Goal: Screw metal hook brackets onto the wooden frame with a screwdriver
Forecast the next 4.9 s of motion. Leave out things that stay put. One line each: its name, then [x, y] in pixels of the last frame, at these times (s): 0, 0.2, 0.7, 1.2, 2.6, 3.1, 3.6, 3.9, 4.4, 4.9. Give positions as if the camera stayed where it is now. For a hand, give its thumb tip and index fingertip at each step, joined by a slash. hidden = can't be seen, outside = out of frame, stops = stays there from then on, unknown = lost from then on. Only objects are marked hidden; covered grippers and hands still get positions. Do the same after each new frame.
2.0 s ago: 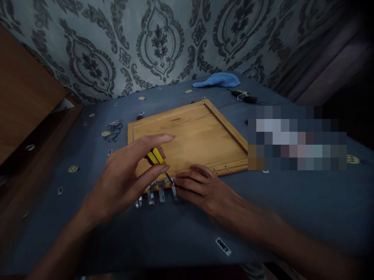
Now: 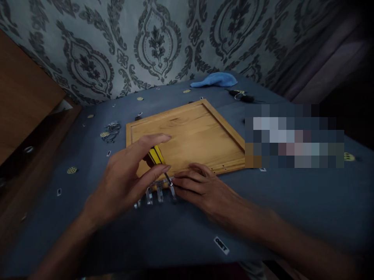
left hand: [163, 165]/[169, 140] [164, 165]/[172, 141] [162, 166]/[176, 142] [162, 162]/[171, 139] [162, 168]/[179, 140] [160, 170]/[176, 139] [172, 167]/[156, 138] [167, 167]/[162, 155] [161, 169]/[167, 147] [162, 167]/[168, 145]

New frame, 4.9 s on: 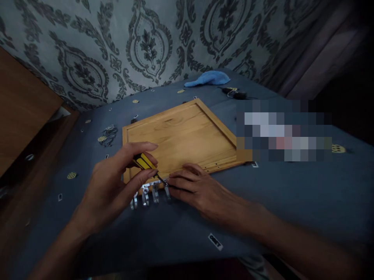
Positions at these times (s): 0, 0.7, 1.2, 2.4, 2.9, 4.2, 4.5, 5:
yellow and black screwdriver: [148, 166] [149, 169] [148, 167] [141, 164] [147, 166] [149, 164] [149, 165] [146, 166]
left hand: [153, 169]/[157, 148] [153, 175]/[162, 154] [154, 173]/[156, 148] [149, 168]/[147, 148] [151, 168]/[153, 150] [154, 167]/[154, 155] stops

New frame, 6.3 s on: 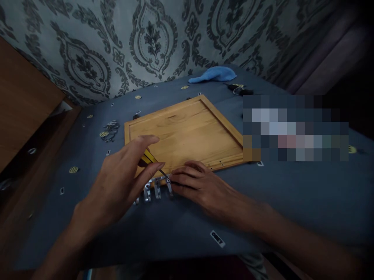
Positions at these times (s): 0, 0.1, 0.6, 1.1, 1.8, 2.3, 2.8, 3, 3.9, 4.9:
yellow and black screwdriver: [151, 159] [152, 159] [153, 160] [155, 160] [146, 165] [150, 167] [145, 165] [145, 165] [154, 163] [160, 162]
left hand: [157, 159]/[160, 143] [158, 157]/[161, 144] [156, 162]/[162, 155] [158, 162]/[163, 161] [149, 168]/[150, 164] [152, 170]/[155, 167] [150, 165]/[147, 162] [151, 166]/[148, 163] [155, 165]/[161, 164] [168, 165]/[162, 174]

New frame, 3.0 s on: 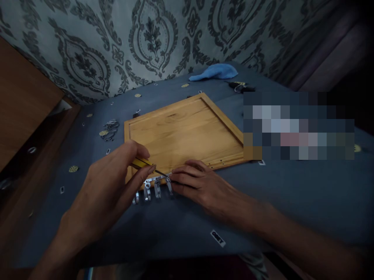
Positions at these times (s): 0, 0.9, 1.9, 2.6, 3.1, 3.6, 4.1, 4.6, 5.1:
yellow and black screwdriver: [144, 163] [153, 162] [159, 161] [139, 163] [147, 164] [149, 163] [149, 165] [150, 161] [155, 160]
left hand: [150, 165]/[147, 162] [154, 163]/[160, 163] [167, 164]/[161, 173] [143, 163]/[144, 164] [149, 167]/[152, 165] [151, 165]/[152, 163] [154, 169]/[154, 168] [153, 165]/[155, 163] [163, 163]/[158, 168]

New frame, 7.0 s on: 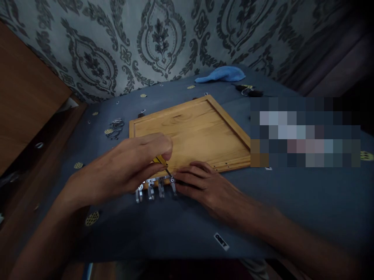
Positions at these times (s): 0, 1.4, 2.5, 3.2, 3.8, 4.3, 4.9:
yellow and black screwdriver: [161, 159] [154, 162] [162, 160] [148, 161] [152, 162] [153, 163] [159, 162]
left hand: [170, 165]/[164, 170] [159, 167]/[158, 165] [169, 163]/[162, 170] [151, 162]/[149, 160] [157, 166]/[156, 165] [159, 166]/[153, 169] [165, 164]/[157, 170]

